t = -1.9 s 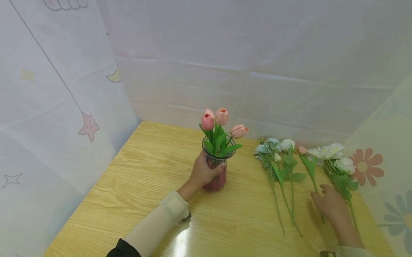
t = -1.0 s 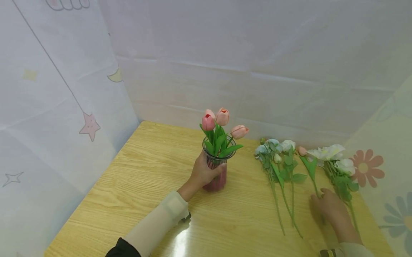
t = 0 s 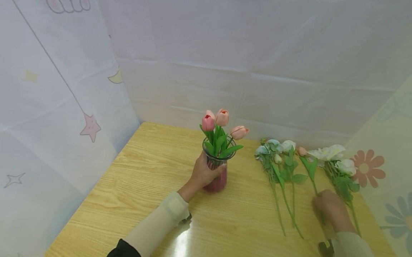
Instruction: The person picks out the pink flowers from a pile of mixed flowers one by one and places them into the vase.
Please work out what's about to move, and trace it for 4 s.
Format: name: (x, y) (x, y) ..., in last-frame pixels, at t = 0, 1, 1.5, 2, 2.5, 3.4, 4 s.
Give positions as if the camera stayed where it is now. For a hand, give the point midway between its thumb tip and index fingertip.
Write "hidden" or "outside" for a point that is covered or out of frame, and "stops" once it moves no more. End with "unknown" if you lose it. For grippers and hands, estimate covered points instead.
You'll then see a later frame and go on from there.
pink tulip with green leaves: (312, 175) (315, 176) (314, 175) (318, 171) (321, 168) (320, 162) (317, 156)
right hand: (325, 204) (324, 200) (322, 195) (325, 191) (329, 188) (325, 183) (320, 179)

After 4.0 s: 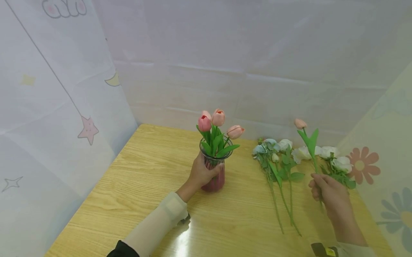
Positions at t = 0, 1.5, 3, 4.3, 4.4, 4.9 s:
pink tulip with green leaves: (312, 154) (306, 134) (307, 125) (287, 108) (285, 107) (272, 106)
right hand: (316, 177) (304, 162) (283, 150) (256, 132) (254, 132) (242, 132)

